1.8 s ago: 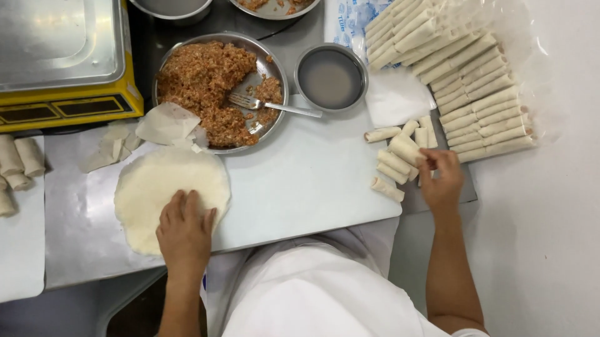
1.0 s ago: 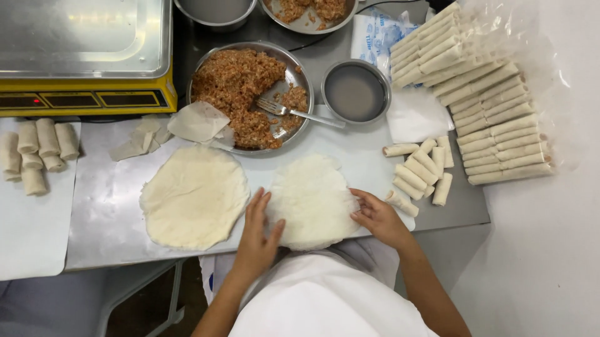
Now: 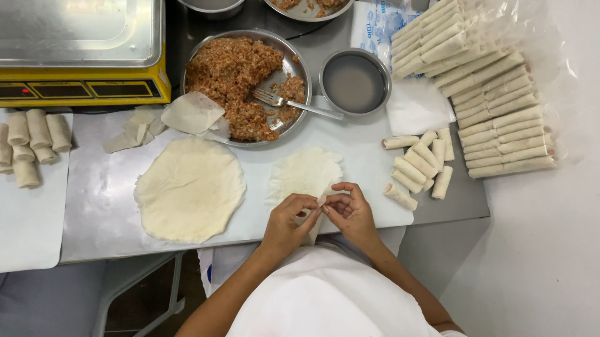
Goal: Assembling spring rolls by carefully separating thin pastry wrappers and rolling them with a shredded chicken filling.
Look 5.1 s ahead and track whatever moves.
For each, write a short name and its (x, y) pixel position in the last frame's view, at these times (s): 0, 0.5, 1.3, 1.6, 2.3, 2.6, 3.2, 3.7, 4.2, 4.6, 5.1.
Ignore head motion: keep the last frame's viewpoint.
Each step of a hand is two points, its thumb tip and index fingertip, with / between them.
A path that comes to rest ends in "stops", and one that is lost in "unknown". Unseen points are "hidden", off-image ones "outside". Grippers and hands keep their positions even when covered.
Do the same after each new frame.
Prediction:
metal fork: (295, 105) (295, 105) (295, 105) (295, 105) (295, 105) (295, 105) (295, 105) (295, 105) (297, 81) (303, 107) (348, 147)
thin spring roll wrapper: (307, 183) (314, 184) (311, 192) (311, 188) (328, 189) (313, 175) (303, 187) stops
thin spring roll wrapper: hidden (295, 186) (294, 174) (285, 169) (179, 182) (180, 188) stops
left hand: (321, 212)/(319, 207) (285, 189)/(287, 190) (301, 198)/(293, 185) (294, 182)/(293, 190) (192, 188)/(141, 170) (292, 206)/(300, 198) (270, 218)/(275, 208) (305, 232)/(306, 211) (315, 233)/(316, 229) (313, 234)/(315, 227) (317, 220)/(318, 216)
right hand: (323, 209)/(333, 189) (329, 192)/(341, 178) (321, 187)/(317, 186) (325, 190)/(331, 179) (337, 175)/(330, 173) (341, 183)/(341, 173) (315, 141)/(322, 126) (314, 129)/(319, 120) (318, 91)/(305, 86) (328, 118)/(317, 111) (364, 144)/(363, 145)

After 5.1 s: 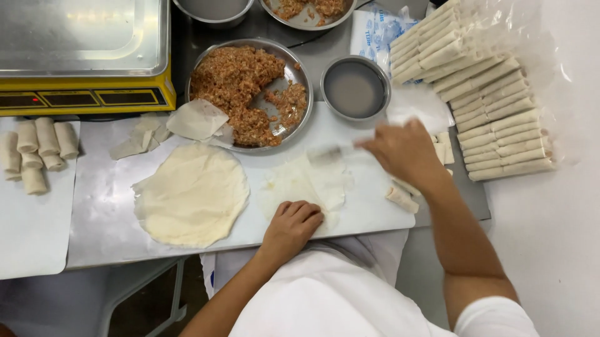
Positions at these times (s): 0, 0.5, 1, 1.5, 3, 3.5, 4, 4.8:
metal fork: (350, 149) (310, 97) (314, 90) (306, 114) (304, 122) stops
thin spring roll wrapper: (306, 189) (306, 189) (306, 189) (306, 189) (308, 190) (319, 183) (303, 183) (303, 202)
left hand: (320, 221)/(321, 218) (303, 235)/(298, 216) (307, 237)/(311, 230) (310, 236)/(314, 229) (294, 208)/(295, 202) (303, 211)/(311, 198) (299, 204)/(306, 190) (298, 234)/(306, 220)
right hand: (366, 146)/(364, 147) (330, 102)/(324, 101) (330, 97)/(323, 91) (326, 119)/(315, 114) (324, 204)/(318, 196) (346, 199)/(339, 194) (310, 207)/(304, 194) (319, 187)/(322, 159)

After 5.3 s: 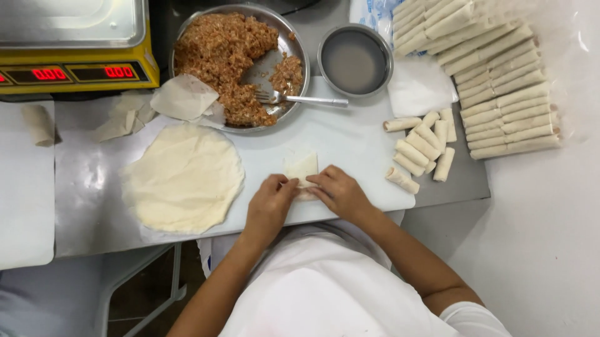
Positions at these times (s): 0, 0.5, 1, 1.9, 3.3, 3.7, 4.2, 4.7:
thin spring roll wrapper: (301, 177) (303, 176) (302, 176) (302, 177) (438, 128) (440, 133) stops
thin spring roll wrapper: (179, 175) (179, 175) (179, 175) (179, 175) (180, 169) (301, 194) (315, 177) (307, 175)
left hand: (296, 189)/(295, 181) (299, 199)/(301, 187) (301, 196)/(302, 189) (293, 184)/(296, 175) (192, 183)/(192, 178) (246, 150)/(283, 154) (272, 162)/(272, 152) (280, 192)/(274, 176)
right hand: (311, 189)/(308, 180) (308, 197)/(304, 190) (310, 191)/(306, 188) (309, 182)/(307, 176) (445, 127)/(453, 124) (320, 182)/(318, 167) (342, 134)/(342, 134) (313, 142)/(313, 134)

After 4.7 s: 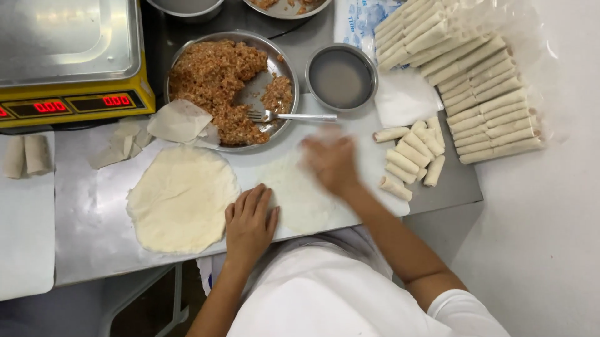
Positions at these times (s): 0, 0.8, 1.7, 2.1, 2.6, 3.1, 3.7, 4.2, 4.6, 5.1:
metal fork: (291, 117) (269, 90) (284, 98) (343, 195) (285, 112) stops
thin spring roll wrapper: (305, 192) (305, 192) (302, 184) (303, 187) (307, 178) (303, 180) (311, 178) (305, 176) (304, 195) (304, 202)
left hand: (277, 207)/(270, 192) (312, 236)/(312, 229) (300, 206)/(305, 202) (310, 234)/(311, 231) (302, 192)/(303, 174) (307, 201)/(303, 192) (299, 211)/(305, 197) (305, 204)/(303, 178) (300, 222)/(307, 212) (295, 228)/(303, 210)
right hand: (306, 157)/(306, 148) (279, 93)/(269, 89) (302, 105)/(291, 104) (365, 188)/(352, 191) (301, 127)/(292, 117) (317, 200)/(314, 192) (318, 202)/(308, 195) (313, 205)/(306, 192) (310, 228)/(300, 194) (308, 207)/(303, 168)

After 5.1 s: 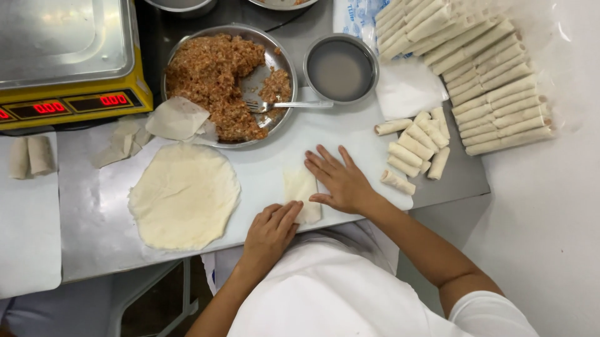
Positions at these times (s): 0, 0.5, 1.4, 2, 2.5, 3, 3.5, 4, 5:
thin spring roll wrapper: (302, 196) (300, 184) (302, 182) (300, 170) (336, 193) (438, 112) (441, 120) stops
stack of round pastry wrappers: (184, 197) (184, 197) (184, 197) (184, 197) (184, 197) (171, 191) (318, 177) (421, 224) (285, 197)
left hand: (295, 222)/(302, 203) (290, 197)/(289, 189) (296, 189)/(299, 180) (293, 186)/(297, 171) (324, 194)/(333, 178) (202, 206)/(198, 199) (228, 217)/(214, 203) (247, 214)/(241, 199) (320, 213)/(301, 203)
right hand: (308, 201)/(303, 162) (307, 193)/(305, 183) (304, 188)/(303, 180) (308, 182)/(300, 163) (333, 200)/(334, 187) (417, 127)/(422, 118) (311, 179)/(315, 159) (404, 213)/(439, 213) (323, 197)/(321, 200)

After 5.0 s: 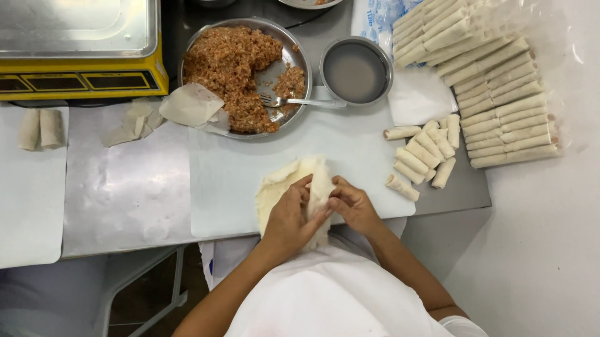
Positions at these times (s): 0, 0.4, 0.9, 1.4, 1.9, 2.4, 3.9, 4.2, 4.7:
stack of round pastry wrappers: (292, 195) (294, 181) (206, 197) (49, 279) (169, 182) stops
round pastry wrapper: hidden (327, 181) (296, 192) (269, 207) (295, 163) (295, 167) (302, 172) (302, 181) (334, 166)
left hand: (328, 212)/(309, 201) (257, 196)/(263, 183) (156, 218)/(153, 217) (60, 258)/(39, 248) (251, 199)/(241, 182) (183, 122)/(183, 118) (282, 193)/(282, 195) (281, 180)/(277, 171) (200, 171)/(211, 178)
right hand: (330, 197)/(328, 200) (334, 189)/(351, 178) (332, 197)/(330, 175) (309, 202)/(301, 192) (340, 144)/(339, 130) (293, 207)/(292, 195) (308, 182)/(314, 181) (321, 180)/(332, 170) (358, 140)/(355, 146)

